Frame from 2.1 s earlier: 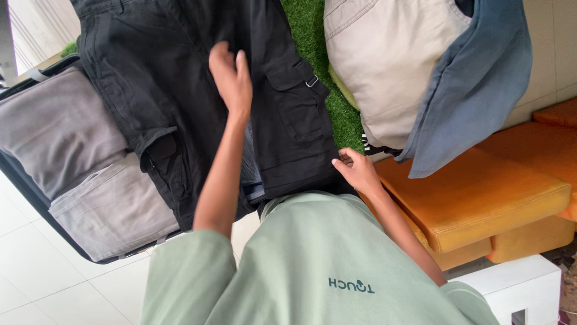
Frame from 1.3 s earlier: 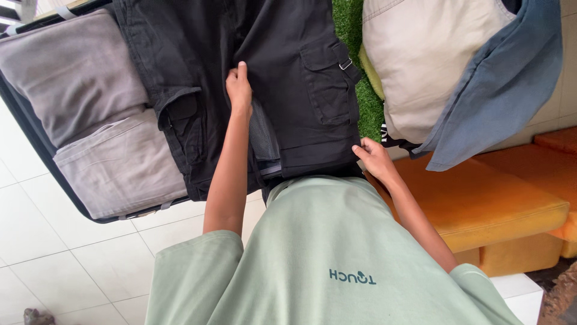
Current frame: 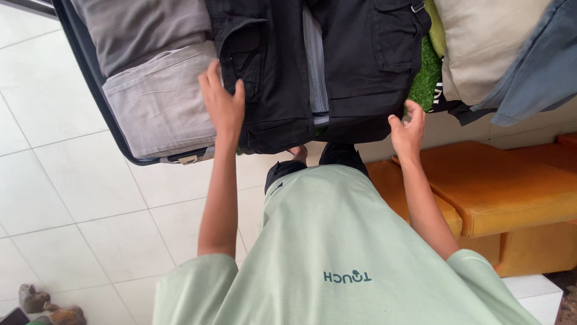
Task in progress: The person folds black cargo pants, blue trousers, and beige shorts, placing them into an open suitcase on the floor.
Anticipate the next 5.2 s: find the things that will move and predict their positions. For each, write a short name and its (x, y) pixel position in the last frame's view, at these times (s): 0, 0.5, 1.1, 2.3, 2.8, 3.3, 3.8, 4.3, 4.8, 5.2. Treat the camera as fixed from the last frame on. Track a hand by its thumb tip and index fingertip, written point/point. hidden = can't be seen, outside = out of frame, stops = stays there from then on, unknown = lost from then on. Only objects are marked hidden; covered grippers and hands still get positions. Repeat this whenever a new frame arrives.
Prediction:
black cargo pants: (311, 59) (310, 53) (314, 59) outside outside (361, 26) (366, 60) (365, 75) (352, 75) (347, 75)
left hand: (240, 83)/(217, 62) (249, 53)/(253, 49) (250, 129)/(234, 112) (330, 85)/(325, 47) (393, 94)/(384, 48) (367, 128)/(358, 109) (341, 159)/(332, 137) (349, 135)/(340, 128) (324, 136)/(309, 128) (320, 135)/(318, 138)
right hand: (392, 115)/(407, 101) (384, 145)/(393, 135) (374, 133)/(383, 121) outside unknown

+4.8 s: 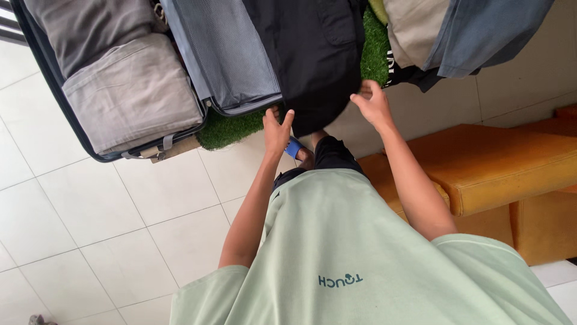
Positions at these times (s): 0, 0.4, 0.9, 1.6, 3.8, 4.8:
black cargo pants: (311, 50) (305, 49) (306, 26) outside outside (284, 22)
left hand: (292, 109)/(279, 105) (288, 109)/(289, 114) (270, 92)/(265, 84) (268, 42)/(274, 51) (259, 54)/(251, 57) (273, 62)/(273, 62)
right hand: (354, 95)/(363, 82) (343, 77)/(351, 67) (362, 27)/(369, 17) outside outside (348, 43)/(352, 44)

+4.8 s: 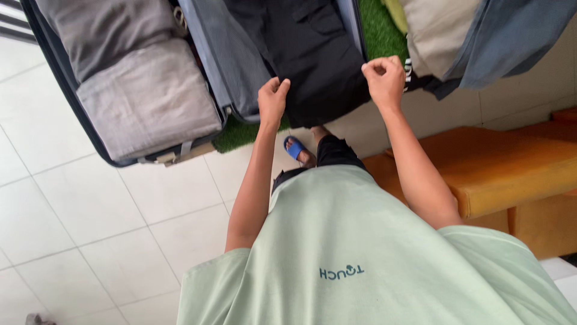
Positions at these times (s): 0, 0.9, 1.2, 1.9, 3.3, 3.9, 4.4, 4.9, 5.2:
black cargo pants: (302, 45) (307, 58) (306, 65) (309, 72) (296, 48) (280, 16) outside outside outside
left hand: (289, 84)/(288, 83) (305, 121)/(296, 114) (290, 123)/(290, 129) (302, 145)/(298, 137) (303, 121)/(293, 96) (282, 67)/(264, 48) (312, 53)/(308, 32) (308, 32)/(302, 29) (328, 48)/(331, 50)
right hand: (365, 68)/(369, 69) (357, 108)/(361, 94) (354, 113)/(360, 94) (349, 140)/(347, 134) (325, 90)/(328, 73) (330, 83)/(332, 66) (322, 76)/(320, 60) (322, 58)/(320, 48) (329, 36)/(325, 15)

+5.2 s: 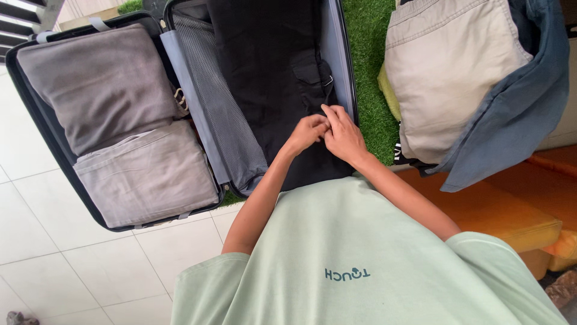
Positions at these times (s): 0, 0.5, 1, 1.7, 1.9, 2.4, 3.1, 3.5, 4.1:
black cargo pants: (275, 77) (279, 77) (278, 72) (273, 62) (266, 54) (272, 54) (274, 53) (266, 50) (276, 61)
left hand: (326, 126)/(328, 127) (267, 81)/(246, 54) (292, 35)/outside outside outside outside (355, 11)/outside (206, 4)/outside (279, 70)/(269, 41)
right hand: (329, 131)/(326, 109) (321, 141)/(326, 122) (319, 133)/(327, 128) (319, 122)/(327, 123) (319, 121)/(327, 121) stops

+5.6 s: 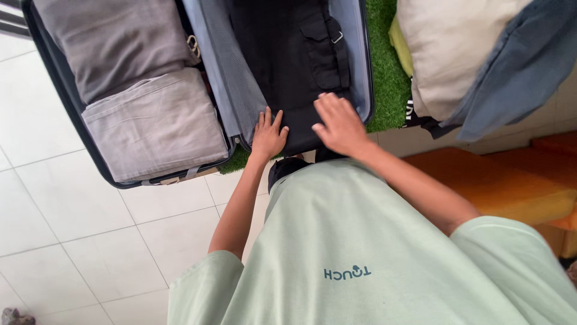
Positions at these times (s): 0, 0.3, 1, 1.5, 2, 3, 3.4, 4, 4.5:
black cargo pants: (288, 54) (296, 72) (307, 96) (308, 119) (315, 119) (292, 30) (289, 8) outside (285, 5)
left hand: (287, 128)/(280, 109) (286, 129)/(280, 112) (287, 183)/(278, 168) (305, 193)/(304, 183) (271, 154)/(273, 156) (263, 84)/(272, 69) (270, 61)/(260, 41) outside (274, 70)/(258, 71)
right hand: (316, 129)/(319, 105) (340, 147)/(335, 127) (342, 177)/(346, 174) (389, 190)/(369, 184) (376, 201)/(361, 189) (350, 40)/(333, 46) (336, 2)/(319, 7) outside (333, 56)/(346, 33)

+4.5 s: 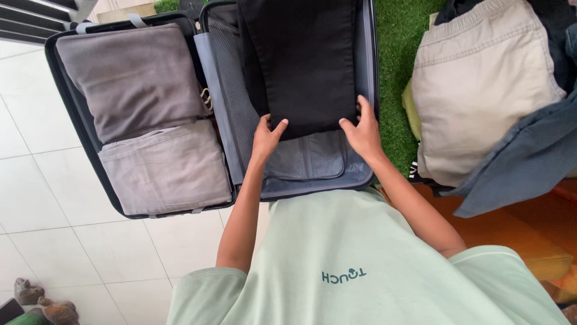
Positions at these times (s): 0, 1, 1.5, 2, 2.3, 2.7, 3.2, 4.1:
black cargo pants: (302, 63) (297, 107) (300, 116) (298, 109) (300, 112) (302, 96) (301, 94) (295, 100)
left hand: (285, 121)/(270, 115) (283, 174)/(274, 166) (281, 184)/(284, 178) (281, 154)/(268, 148) (279, 91)/(278, 74) (312, 49)/(314, 33) (303, 29)/outside (281, 156)/(279, 154)
right hand: (344, 119)/(358, 98) (338, 159)/(346, 148) (345, 164)/(343, 160) (329, 126)/(333, 124) (326, 114)/(338, 102) (321, 109)/(330, 107) (325, 110)/(336, 102) (335, 133)/(335, 132)

